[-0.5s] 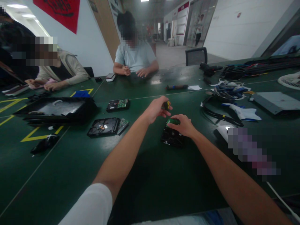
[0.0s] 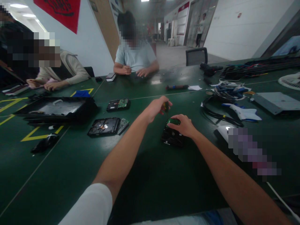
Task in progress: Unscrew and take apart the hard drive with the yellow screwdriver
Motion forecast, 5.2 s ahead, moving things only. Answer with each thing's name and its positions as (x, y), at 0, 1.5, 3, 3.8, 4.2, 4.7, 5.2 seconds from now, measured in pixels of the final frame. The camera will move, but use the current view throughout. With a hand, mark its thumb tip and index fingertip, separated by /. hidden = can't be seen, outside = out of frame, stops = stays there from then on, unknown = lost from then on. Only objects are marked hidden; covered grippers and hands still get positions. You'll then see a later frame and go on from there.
left hand: (167, 98)/(172, 105) (168, 98)/(172, 106) (167, 93)/(171, 108) (167, 92)/(168, 104) (168, 93)/(166, 101) (168, 91)/(170, 100) (170, 94)/(166, 99)

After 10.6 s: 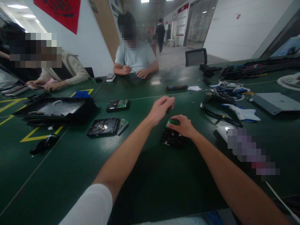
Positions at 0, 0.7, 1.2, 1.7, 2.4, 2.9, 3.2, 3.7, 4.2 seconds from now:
left hand: (175, 96)/(173, 104) (173, 95)/(170, 103) (172, 94)/(172, 101) (170, 93)/(168, 100) (169, 93)/(171, 99) (170, 93)/(169, 103) (170, 93)/(169, 101) (172, 95)/(171, 103) (167, 91)/(171, 102)

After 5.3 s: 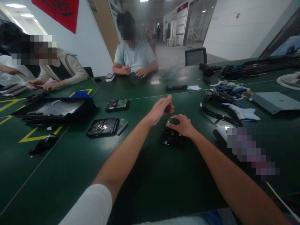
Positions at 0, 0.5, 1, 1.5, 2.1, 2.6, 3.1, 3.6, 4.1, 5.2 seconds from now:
left hand: (171, 94)/(171, 103) (175, 97)/(171, 104) (171, 95)/(172, 102) (174, 98)/(171, 102) (170, 97)/(170, 100) (170, 97)/(171, 99) (172, 95)/(168, 99) (170, 94)/(173, 99) (170, 93)/(169, 97) (167, 92)/(168, 100)

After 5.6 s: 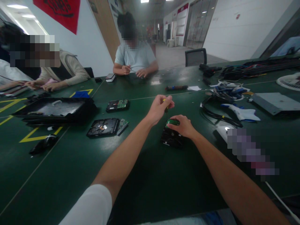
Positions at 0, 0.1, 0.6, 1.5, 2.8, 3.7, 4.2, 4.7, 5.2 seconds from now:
left hand: (172, 94)/(168, 99) (172, 95)/(170, 100) (165, 91)/(170, 101) (166, 92)/(169, 100) (168, 95)/(168, 98) (170, 94)/(168, 100) (167, 93)/(169, 99) (169, 94)/(167, 99) (169, 94)/(171, 99)

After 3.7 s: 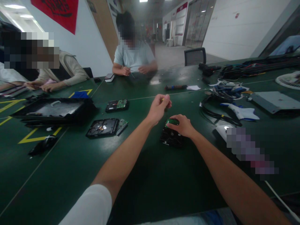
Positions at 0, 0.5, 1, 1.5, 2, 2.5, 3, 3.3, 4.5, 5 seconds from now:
left hand: (169, 94)/(168, 100) (166, 93)/(168, 99) (168, 94)/(167, 99) (169, 93)/(170, 99) (170, 94)/(169, 98) (175, 100)/(170, 100) (167, 97)/(171, 97) (173, 97)/(172, 98) (170, 96)/(171, 99) (173, 99)/(171, 102)

